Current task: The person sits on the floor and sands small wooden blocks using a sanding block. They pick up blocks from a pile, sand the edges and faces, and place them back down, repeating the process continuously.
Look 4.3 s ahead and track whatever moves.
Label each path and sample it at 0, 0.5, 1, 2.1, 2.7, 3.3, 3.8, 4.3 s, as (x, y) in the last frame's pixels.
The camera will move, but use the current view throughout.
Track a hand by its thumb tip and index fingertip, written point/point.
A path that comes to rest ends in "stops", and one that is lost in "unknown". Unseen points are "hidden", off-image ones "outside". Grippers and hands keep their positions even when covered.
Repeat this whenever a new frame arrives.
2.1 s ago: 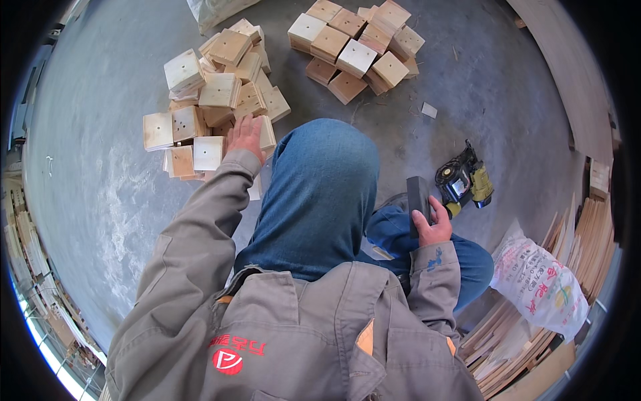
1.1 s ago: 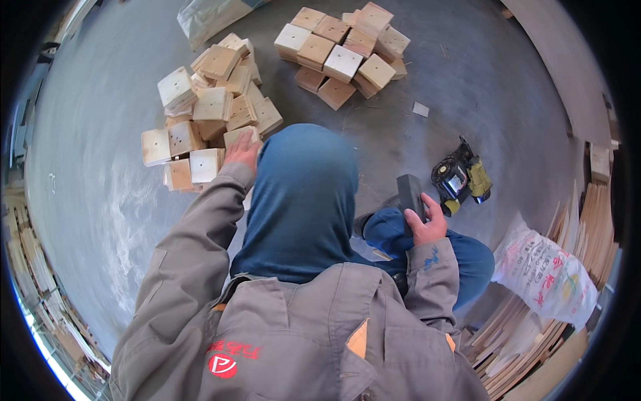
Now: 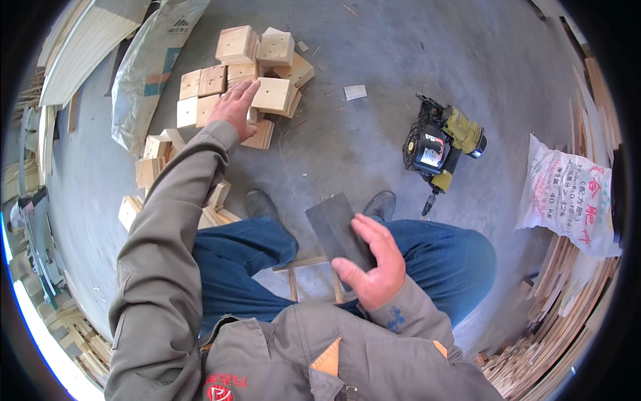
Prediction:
dark gray sanding block: (340, 236) (347, 233) (380, 220) (366, 257) (307, 280) (304, 245) (305, 243) (306, 239)
square layered wooden block: (273, 96) (282, 97) (299, 151) (322, 219) (290, 205) (287, 208) (289, 203) (290, 199)
left hand: (251, 128)/(257, 81) (269, 109)/(274, 77) (294, 185)/(276, 124) (277, 223)/(324, 207) (265, 215)/(302, 192) (267, 214)/(306, 193) (266, 207)/(302, 188) (271, 205)/(304, 191)
right hand: (337, 266)/(358, 222) (343, 268)/(363, 224) (379, 239)/(394, 210) (371, 279)/(382, 237) (310, 302)/(318, 287) (305, 270)/(307, 244) (309, 264)/(312, 239) (311, 263)/(312, 237)

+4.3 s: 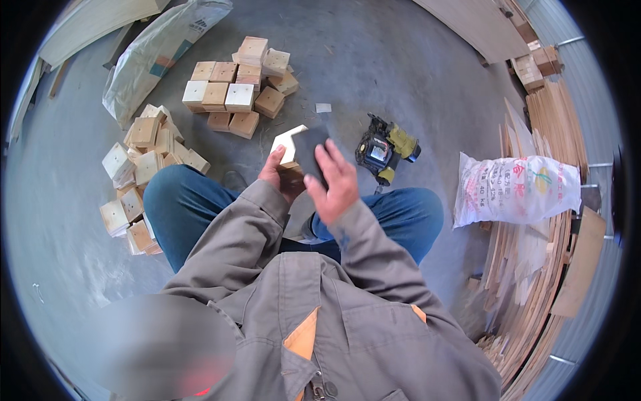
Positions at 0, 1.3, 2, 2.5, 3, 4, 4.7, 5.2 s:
dark gray sanding block: (314, 155) (343, 149) (308, 176) (367, 158) (340, 168) (335, 173) (339, 169) (364, 167)
square layered wooden block: (289, 149) (304, 158) (302, 147) (312, 165) (298, 159) (295, 156) (299, 154) (316, 159)
left hand: (279, 145)/(298, 148) (285, 148)/(304, 151) (283, 144)/(310, 147) (292, 151)/(312, 151) (283, 147)/(292, 145) (281, 150)/(289, 153) (281, 149)/(296, 151) (295, 158)/(309, 156)
right hand: (311, 181)/(320, 149) (337, 172)/(351, 145) (307, 210)/(313, 177) (364, 165)/(372, 152) (345, 177)/(348, 156) (332, 189)/(344, 166) (332, 190)/(346, 164) (360, 177)/(372, 161)

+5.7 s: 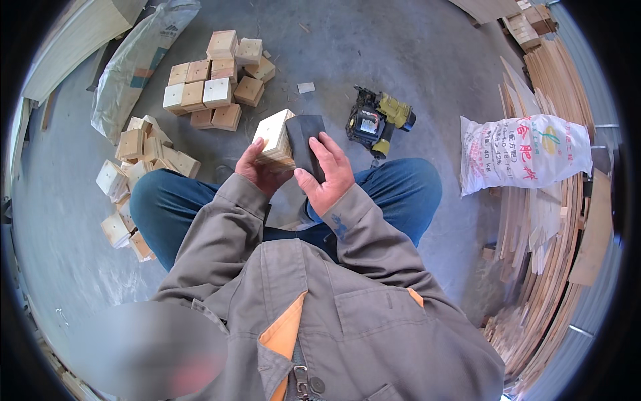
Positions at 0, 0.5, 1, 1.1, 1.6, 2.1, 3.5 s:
dark gray sanding block: (307, 144) (312, 125) (305, 119) (314, 122) (320, 126) (313, 123) (321, 144)
square layered wooden block: (275, 140) (280, 148) (280, 148) (285, 150) (287, 152) (284, 151) (273, 147)
left hand: (259, 139)/(280, 135) (264, 144)/(281, 142) (263, 142)/(284, 139) (265, 144)/(287, 141) (267, 144)/(288, 143) (263, 144)/(287, 142) (260, 141)/(268, 140)
right hand: (300, 174)/(314, 141) (308, 144)/(318, 117) (301, 150)/(310, 120) (312, 140)/(321, 114) (315, 144)/(323, 117) (312, 149)/(320, 121) (323, 155)/(328, 136)

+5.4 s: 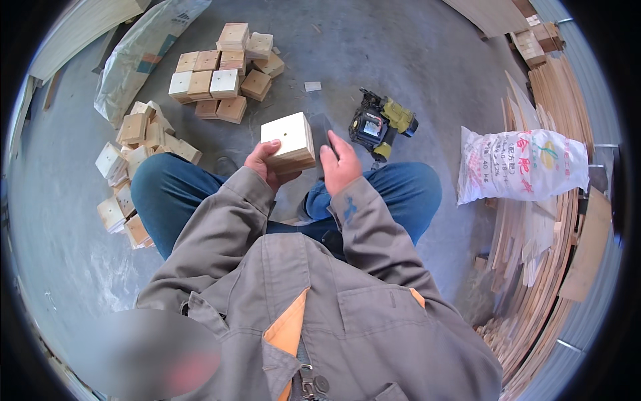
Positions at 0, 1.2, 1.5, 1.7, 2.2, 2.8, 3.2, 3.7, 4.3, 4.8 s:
dark gray sanding block: (322, 141) (322, 132) (310, 137) (337, 142) (310, 142) (346, 136) (318, 140) (347, 140) (344, 137) (329, 138)
square layered wooden block: (287, 143) (291, 150) (279, 142) (298, 149) (277, 143) (291, 146) (286, 150) (299, 149) (297, 151) (288, 147)
left hand: (274, 141)/(284, 137) (276, 145)/(289, 141) (267, 139)/(281, 138) (274, 144)/(293, 138) (264, 137)/(279, 135) (283, 147)/(286, 130) (290, 156)/(271, 130) (297, 171)/(271, 118) (291, 171)/(285, 125) (281, 156)/(289, 126)
right hand: (323, 150)/(330, 134) (325, 140)/(331, 125) (313, 148)/(320, 127) (340, 130)/(346, 120) (314, 163)/(320, 137) (345, 138)/(353, 125) (317, 163)/(320, 139) (348, 143)/(358, 131) (348, 142)/(351, 131) (336, 150)/(337, 132)

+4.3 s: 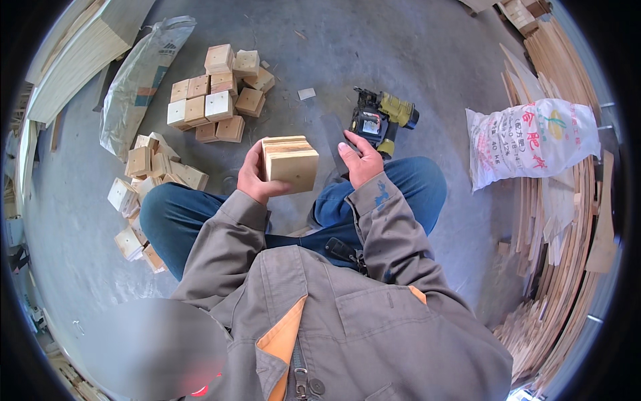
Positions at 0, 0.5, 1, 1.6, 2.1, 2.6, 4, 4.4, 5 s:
dark gray sanding block: (337, 142) (318, 146) (304, 155) (299, 156) (315, 144) (307, 152) (323, 141) (330, 143) (311, 155)
square layered wooden block: (289, 164) (279, 161) (258, 154) (261, 157) (277, 164) (276, 163) (274, 160) (285, 170) (270, 161)
left hand: (285, 185)/(275, 140) (271, 173)/(278, 141) (232, 147)/(253, 139) (243, 147)/(260, 143) (260, 152)/(274, 148) (262, 152)/(273, 149) (254, 153)/(269, 145) (269, 166)/(283, 153) (261, 160)/(270, 144)
right hand: (340, 146)/(343, 134) (327, 157)/(327, 139) (309, 169)/(310, 148) (306, 171)/(309, 150) (315, 153)/(319, 137) (313, 160)/(315, 144) (321, 157)/(325, 139) (325, 152)/(331, 136) (315, 174)/(318, 154)

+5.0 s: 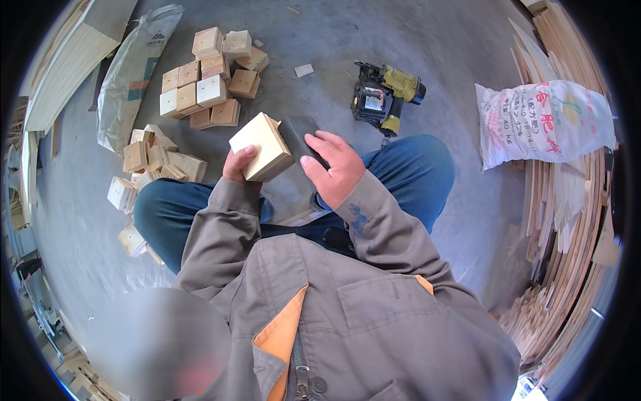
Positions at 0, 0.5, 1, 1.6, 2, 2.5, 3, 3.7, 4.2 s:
dark gray sanding block: (302, 140) (300, 137) (315, 134) (337, 116) (301, 145) (294, 151) (349, 132) (343, 132) (338, 134)
square layered wooden block: (261, 147) (265, 148) (271, 150) (240, 149) (256, 143) (249, 148) (241, 137) (176, 271) (177, 216)
left hand: (250, 148)/(261, 129) (250, 148)/(264, 130) (257, 149)/(267, 132) (236, 142)/(237, 139) (243, 143)/(254, 127) (244, 151)/(253, 127) (227, 145)/(232, 114) (173, 273)/(166, 268) (174, 217)/(163, 214)
right hand: (307, 161)/(310, 138) (309, 149)/(311, 128) (320, 145)/(323, 125) (339, 136)/(344, 121) (311, 157)/(313, 137) (299, 162)/(302, 139) (346, 122)/(348, 108) (346, 127)/(349, 117) (341, 132)/(343, 122)

